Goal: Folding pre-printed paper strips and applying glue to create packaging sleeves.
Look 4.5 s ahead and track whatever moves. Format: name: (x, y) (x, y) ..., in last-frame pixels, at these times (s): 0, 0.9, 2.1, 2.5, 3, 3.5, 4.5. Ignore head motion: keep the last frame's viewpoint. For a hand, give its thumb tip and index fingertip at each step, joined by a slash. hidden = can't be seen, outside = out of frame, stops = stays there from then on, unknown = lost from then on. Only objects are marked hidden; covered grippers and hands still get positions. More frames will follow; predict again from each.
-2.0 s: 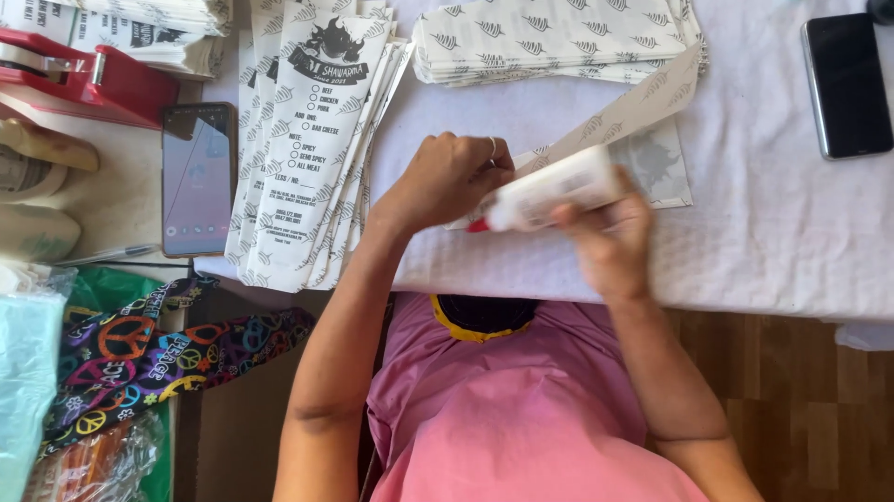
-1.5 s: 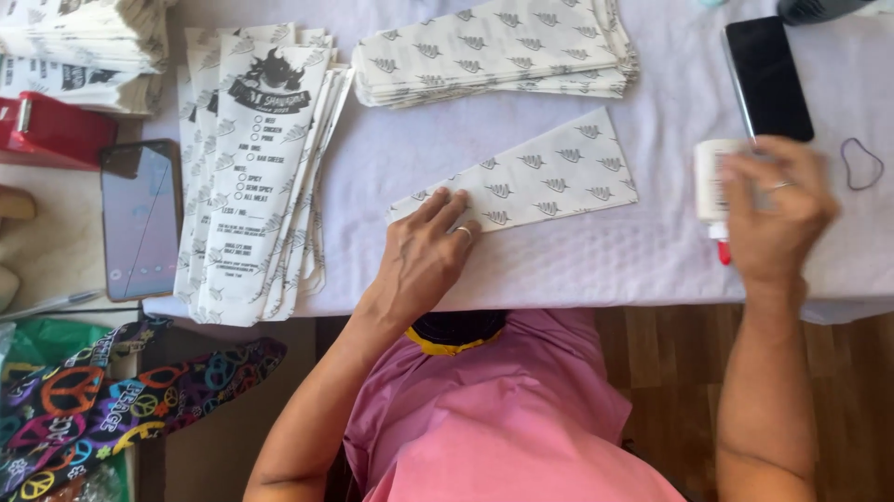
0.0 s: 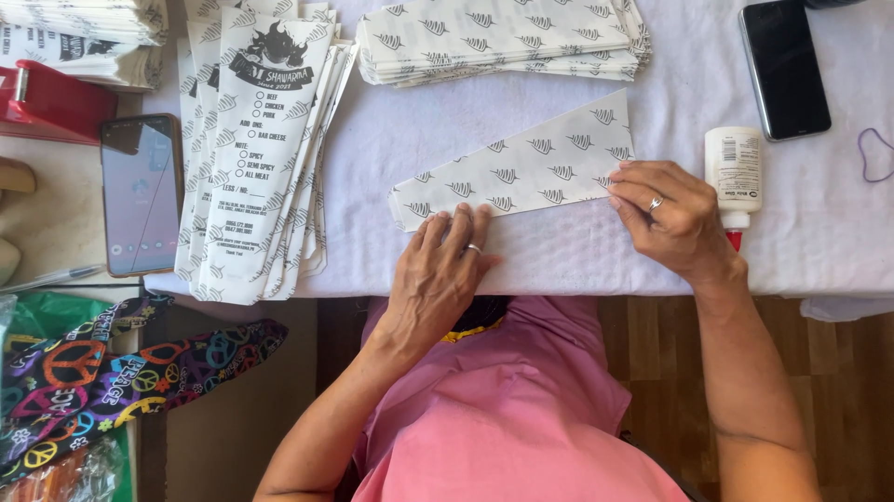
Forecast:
white glue bottle with red tip: (733, 176) (733, 176) (733, 176) (733, 176) (733, 176) (733, 176) (796, 176)
printed paper sleeve: (520, 170) (515, 175) (525, 167) (522, 168) (530, 168) (382, 160) (268, 163)
printed paper sleeve: (500, 35) (500, 35) (500, 35) (500, 35) (500, 35) (528, 12) (551, 177)
left hand: (496, 253)/(484, 208) (513, 252)/(479, 220) (473, 213)/(480, 170) (466, 214)/(480, 170) (469, 240)/(506, 179) (336, 214)/(317, 210) (499, 228)/(501, 202)
right hand: (611, 188)/(613, 194) (573, 203)/(573, 105) (497, 269)/(484, 153) (567, 190)/(616, 84) (634, 226)/(679, 159) (527, 79)/(523, 13) (782, 181)/(807, 165)

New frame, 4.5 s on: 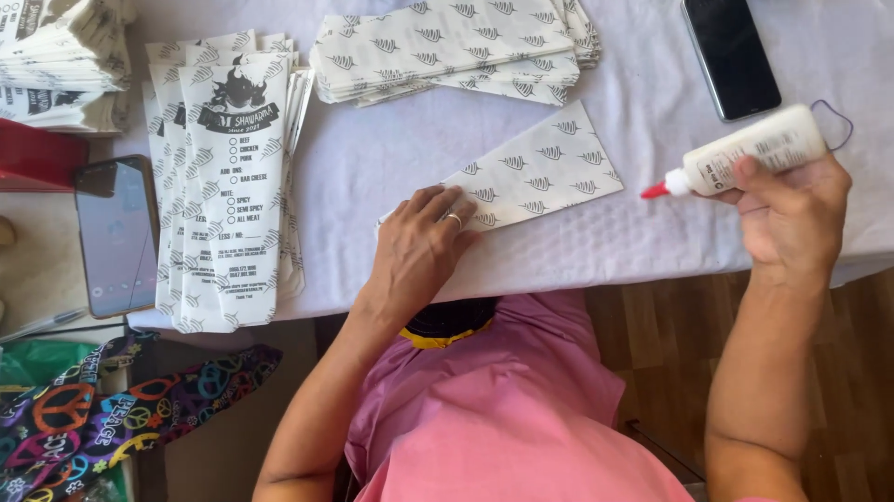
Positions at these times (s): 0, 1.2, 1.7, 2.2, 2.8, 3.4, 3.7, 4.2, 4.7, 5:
white glue bottle with red tip: (747, 153) (722, 171) (625, 188) (456, 227) (710, 160) (717, 167) stops
printed paper sleeve: (514, 177) (522, 174) (510, 179) (505, 162) (503, 202) (550, 313) (545, 319) (538, 295) (491, 221) (493, 220)
left hand: (472, 231)/(470, 206) (445, 186)/(439, 198) (441, 182)/(441, 189) (440, 176)/(443, 180) (503, 308)/(485, 231) (471, 310)/(472, 293) (471, 308)/(472, 293) (470, 282)/(470, 275) (439, 258)/(453, 240) (435, 260)/(456, 240)
right hand: (736, 159)/(758, 142) (709, 170)/(755, 172) (617, 195)/(655, 182) (452, 243)/(484, 211) (717, 154)/(758, 116) (669, 315)/(629, 242) (606, 271)/(610, 261) (612, 245)/(614, 243) (567, 252)/(568, 252) (570, 250)/(570, 253)

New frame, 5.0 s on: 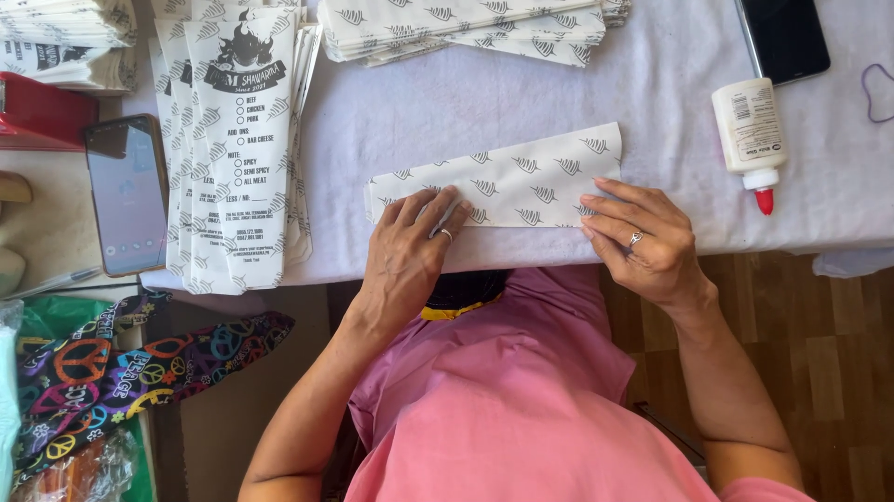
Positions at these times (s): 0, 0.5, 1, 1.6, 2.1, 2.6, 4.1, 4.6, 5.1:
printed paper sleeve: (503, 183) (504, 182) (501, 181) (500, 184) (497, 188) (510, 183) (500, 187) (338, 163) (236, 163)
printed paper sleeve: (461, 17) (461, 17) (461, 17) (461, 17) (461, 17) (461, 17) (461, 17) outside (492, 161)
left hand: (443, 227)/(465, 207) (447, 227)/(465, 204) (504, 285)/(505, 211) (504, 292)/(507, 210) (596, 216)/(580, 201) (516, 205)/(480, 142) (486, 243)/(483, 182) (304, 189)/(268, 146) (371, 158)/(364, 144)
right hand: (585, 220)/(584, 223) (588, 217)/(587, 219) (554, 197)/(528, 162) (514, 252)/(511, 169) (574, 186)/(596, 115) (583, 181)/(601, 111) (592, 233)/(636, 140) (511, 41)/outside (599, 178)/(599, 148)

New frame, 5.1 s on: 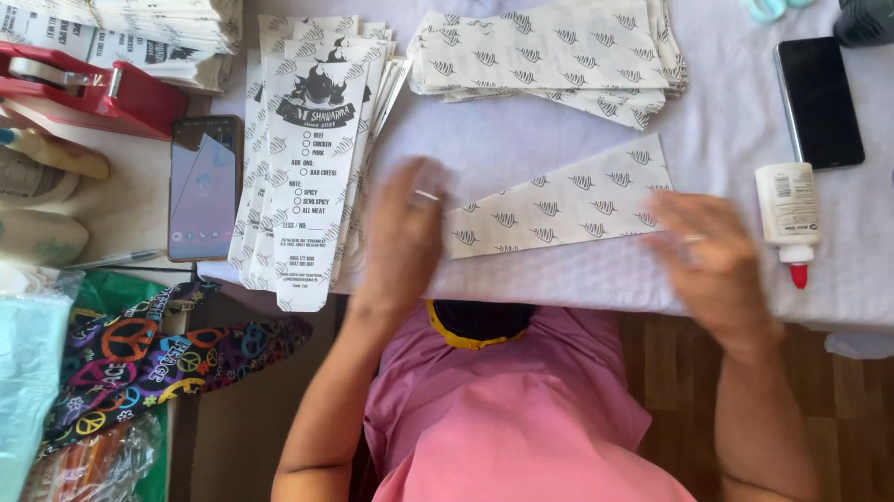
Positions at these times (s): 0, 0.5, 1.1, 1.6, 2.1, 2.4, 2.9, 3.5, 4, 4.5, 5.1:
white glue bottle with red tip: (788, 212) (810, 221) (669, 231) (771, 230) (601, 233) (512, 237) (770, 228) (779, 226) stops
printed paper sleeve: (552, 206) (573, 202) (580, 193) (576, 198) (580, 189) (589, 184) (571, 204) (570, 206) (567, 207) (565, 207) (373, 155)
left hand: (437, 189)/(434, 175) (518, 254)/(522, 224) (502, 208)/(497, 213) (503, 206)/(494, 212) (504, 201)/(501, 201) (505, 198)/(505, 197) (522, 281)/(538, 246) (516, 280)/(540, 252) (488, 274)/(470, 276) (552, 302)/(540, 244) (330, 194)/(331, 184)
right hand: (646, 235)/(650, 208) (799, 220)/(821, 213) (657, 240)/(697, 231) (756, 231)/(802, 229) (585, 246)/(630, 225) (500, 255)/(533, 227) (774, 210)/(796, 188) (604, 291)/(636, 210) (627, 284)/(666, 212) (640, 280)/(668, 213) (579, 113)/(585, 56)

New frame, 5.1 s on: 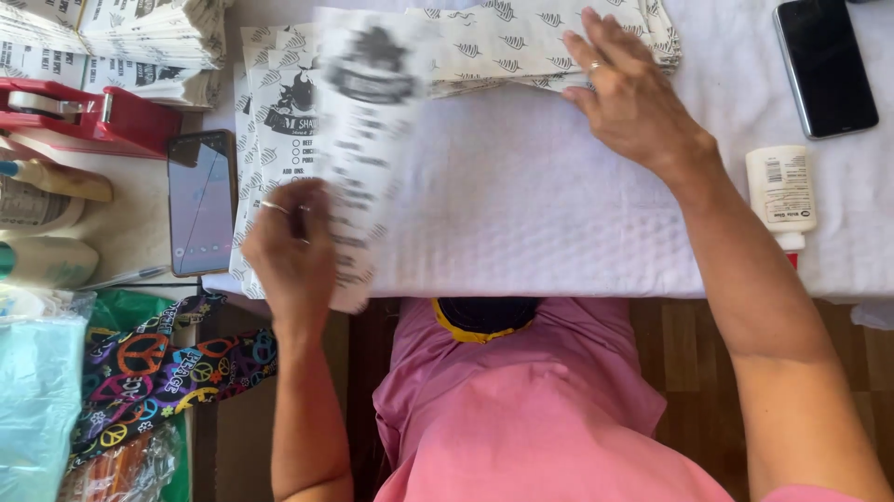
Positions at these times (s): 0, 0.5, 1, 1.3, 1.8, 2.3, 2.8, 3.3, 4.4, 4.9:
white glue bottle with red tip: (782, 197) (782, 197) (818, 191) (826, 204) (682, 200) (777, 196) (579, 205) (664, 168) (779, 174) (779, 174)
printed paper sleeve: (356, 153) (315, 177) stops
printed paper sleeve: (531, 39) (563, 178) (574, 177) (574, 175) (580, 173) (583, 177) (578, 154) (559, 174) (567, 178) (566, 174)
left hand: (316, 196)/(317, 186) (494, 211)/(492, 185) (512, 224)/(511, 201) (500, 202)/(497, 215) (497, 186)/(485, 195) (494, 182)/(480, 194) (486, 172)/(481, 178) (501, 222)/(500, 202) (464, 229)/(478, 219) (492, 242)/(504, 218)
right hand: (566, 93)/(568, 33) (618, 219)/(618, 187) (805, 190)/(834, 177) (814, 218)/(858, 189) (674, 211)/(718, 198) (766, 199)/(810, 200) (573, 219)/(609, 201) (681, 177)/(695, 156) (646, 206)/(640, 210) (631, 218)/(616, 207)

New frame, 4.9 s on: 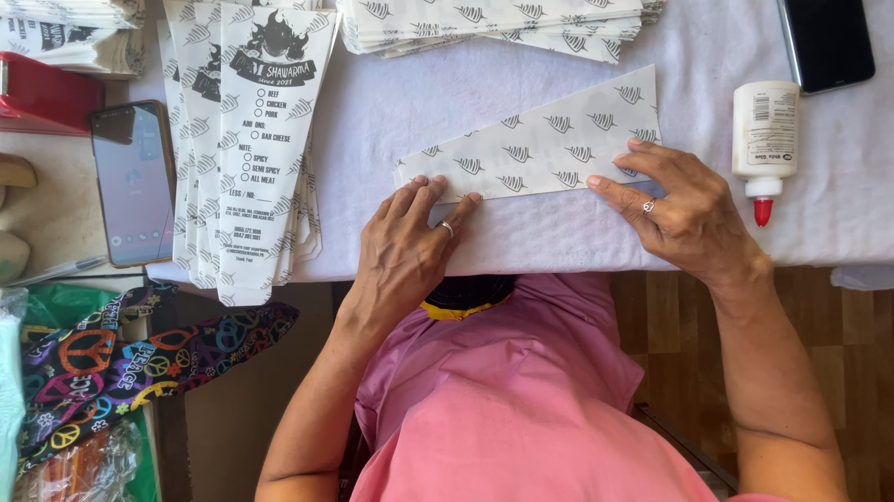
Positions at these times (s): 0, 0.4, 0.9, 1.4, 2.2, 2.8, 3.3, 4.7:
white glue bottle with red tip: (765, 138) (765, 138) (765, 138) (765, 138) (765, 138) (765, 138) (765, 138) (817, 157)
printed paper sleeve: (538, 144) (537, 145) (531, 147) (527, 154) (518, 157) (531, 163) (532, 202) (251, 148)
printed paper sleeve: (492, 15) (492, 15) (492, 15) (492, 15) (492, 15) (492, 15) outside (536, 164)
left hand: (460, 221)/(472, 194) (467, 226)/(473, 195) (465, 228)/(481, 194) (487, 211)/(460, 198) (400, 220)/(388, 156) (525, 271)/(483, 200) (484, 258)/(510, 236) (472, 197)/(474, 183)
right hand: (608, 190)/(592, 178) (580, 195)/(591, 187) (554, 177)/(569, 167) (574, 189)/(587, 92) (567, 202)/(598, 77) (634, 204)/(691, 111) (506, 44)/outside (813, 170)/(883, 109)

